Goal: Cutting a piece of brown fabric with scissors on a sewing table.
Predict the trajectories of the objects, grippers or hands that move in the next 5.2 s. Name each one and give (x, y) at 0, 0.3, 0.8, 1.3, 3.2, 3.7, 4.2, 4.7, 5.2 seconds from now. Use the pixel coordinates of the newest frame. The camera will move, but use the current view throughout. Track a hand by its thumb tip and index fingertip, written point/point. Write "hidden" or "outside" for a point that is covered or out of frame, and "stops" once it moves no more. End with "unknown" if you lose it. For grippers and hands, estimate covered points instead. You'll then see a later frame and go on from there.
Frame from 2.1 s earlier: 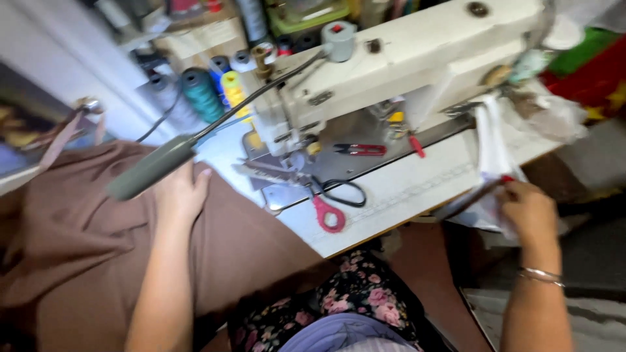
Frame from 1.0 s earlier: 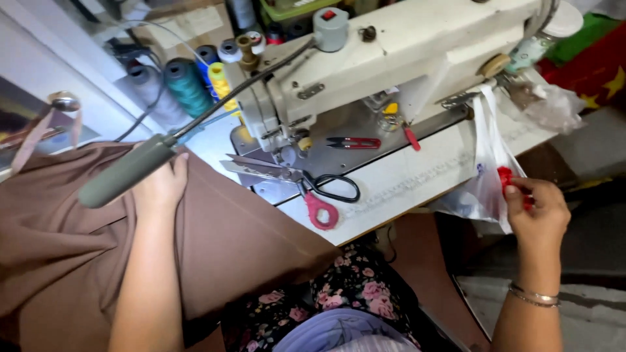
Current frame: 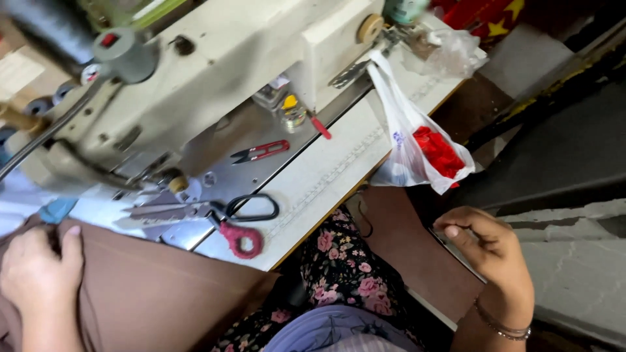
thin brown fabric strip: hidden hidden hidden hidden hidden hidden hidden (514, 45) (402, 129)
right hand: (447, 227)/(440, 226) (445, 213)/(437, 211) (444, 212)/(436, 210) (426, 227)/(422, 232) unknown

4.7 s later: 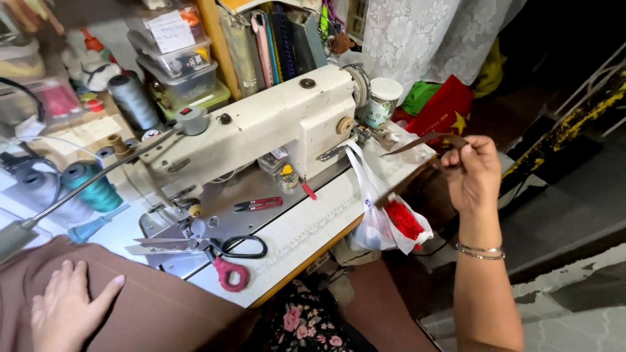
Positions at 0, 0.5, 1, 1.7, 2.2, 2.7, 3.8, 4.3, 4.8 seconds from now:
large brown fabric: (122, 308) (122, 308) (122, 308) (122, 308) (122, 308) (122, 308) outside outside outside
thin brown fabric strip: (427, 140) (369, 199) hidden hidden hidden hidden hidden hidden hidden
left hand: (121, 276)/(82, 263) (118, 278)/(79, 264) (118, 278)/(79, 264) (117, 277)/(79, 264) (118, 275)/(81, 261) (114, 273)/(76, 256) (135, 276)/(144, 262) (132, 278)/(146, 272) (148, 274)/(147, 273)
right hand: (464, 146)/(465, 146) (391, 213)/(382, 205) (376, 234)/(371, 236) (392, 229)/(389, 220) (411, 194)/(405, 187) (396, 211)/(387, 200) (207, 303)/(211, 285) (192, 297)/(188, 285) (194, 297)/(183, 291)

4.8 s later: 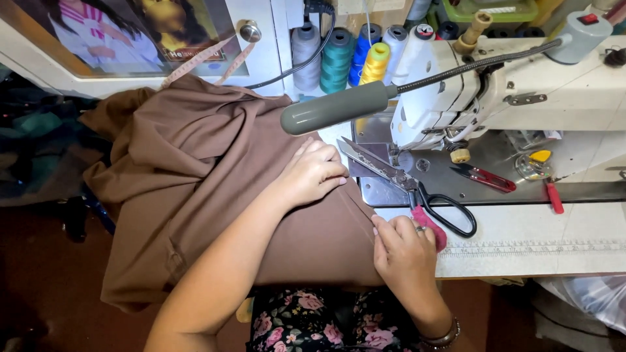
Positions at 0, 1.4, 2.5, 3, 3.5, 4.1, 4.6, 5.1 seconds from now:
large brown fabric: (230, 191) (233, 196) (229, 197) (227, 208) (230, 213) (219, 229) (234, 213) (235, 205)
large scissors with pink and black handles: (415, 192) (415, 192) (415, 192) (415, 192) (415, 192) (411, 198) (408, 197) (392, 213)
left hand: (345, 180)/(343, 178) (342, 174)/(322, 136) (341, 178)/(311, 132) (356, 225)/(328, 176) (293, 273)/(284, 230) (318, 277)/(311, 242) (335, 167)/(311, 172) (314, 173)/(316, 172)
right hand: (380, 231)/(373, 219) (382, 237)/(376, 228) (377, 241)/(375, 228) (388, 285)/(389, 285) (399, 276)/(397, 264) (429, 231)/(430, 202) (411, 225)/(430, 226) (404, 225)/(419, 235)

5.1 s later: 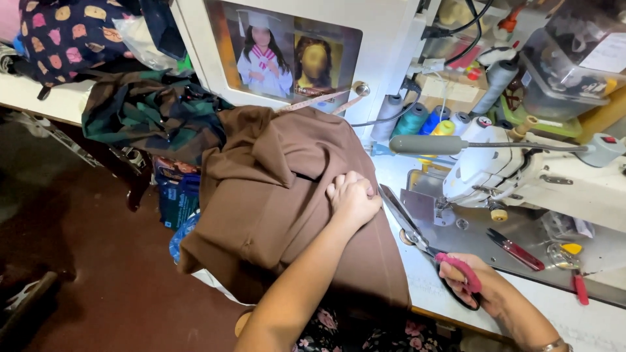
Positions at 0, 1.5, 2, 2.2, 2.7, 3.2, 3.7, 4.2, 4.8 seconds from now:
large brown fabric: (298, 205) (292, 206) (291, 206) (295, 214) (297, 218) (303, 223) (309, 234) (285, 286) (273, 286)
large scissors with pink and black handles: (428, 249) (405, 229) (444, 253) (462, 253) (454, 252) (459, 257) stops
left hand: (370, 199)/(372, 199) (375, 196)/(372, 202) (369, 197)/(372, 203) (376, 197)/(378, 197) (187, 244)/(189, 238) (171, 221)/(173, 223) (202, 280)/(215, 266) outside/(253, 315) (150, 164)/(145, 173)
right hand: (437, 263)/(447, 278) (410, 231)/(424, 251) (443, 284)/(465, 288) (470, 292)/(486, 291) (458, 278)/(472, 256) (423, 281)/(416, 265) (431, 278)/(436, 261) unknown

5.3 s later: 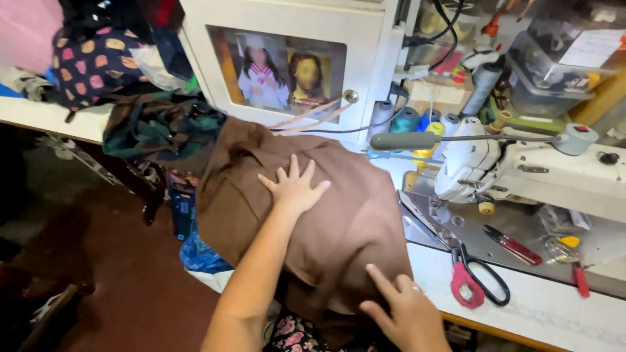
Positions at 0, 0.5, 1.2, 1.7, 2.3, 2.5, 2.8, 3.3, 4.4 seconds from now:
large brown fabric: (308, 220) (294, 211) (309, 215) (309, 219) (316, 216) (303, 203) stops
large scissors with pink and black handles: (457, 249) (457, 249) (457, 249) (457, 249) (454, 253) (458, 256) (470, 273) (510, 345) (495, 331)
left hand: (328, 179)/(311, 161) (313, 180)/(305, 156) (300, 167)/(286, 144) (281, 159)/(281, 152) (327, 180)/(317, 157) (327, 181)/(322, 169) (346, 188)/(338, 173) (368, 202)/(348, 171) (369, 207)/(348, 172)
right hand: (365, 303)/(375, 266) (303, 267)/(306, 254) (400, 299)/(403, 277) (438, 286)/(424, 261) (470, 291)/(471, 268) (473, 293)/(477, 282) (488, 304)/(507, 305) outside outside

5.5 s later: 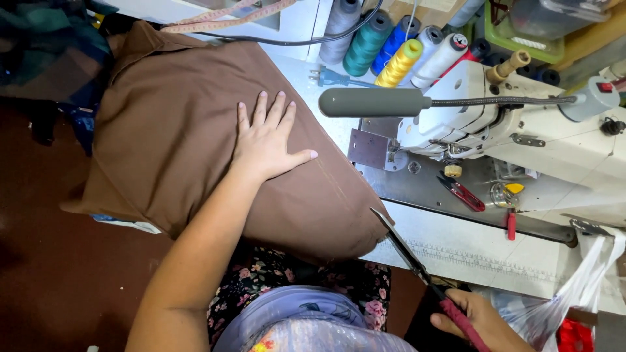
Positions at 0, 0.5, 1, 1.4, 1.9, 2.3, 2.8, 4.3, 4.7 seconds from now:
large scissors with pink and black handles: (426, 279) (427, 286) (421, 289) (409, 277) (409, 277) (408, 277) (407, 276) (392, 271) (393, 271)
left hand: (316, 153)/(292, 104) (317, 160)/(294, 108) (319, 171)/(297, 118) (319, 170)/(296, 118) (319, 171)/(297, 118) (319, 170)/(296, 117) (322, 178)/(300, 123) (323, 185)/(302, 130) (323, 185)/(302, 130)
right hand: (428, 319)/(451, 321) (426, 325)/(449, 328) (434, 330)/(448, 329) (417, 315)/(421, 314) (413, 315)/(429, 318) (410, 316)/(436, 318) (416, 315)/(432, 315) (399, 303)/(410, 310) (398, 304)/(414, 310)

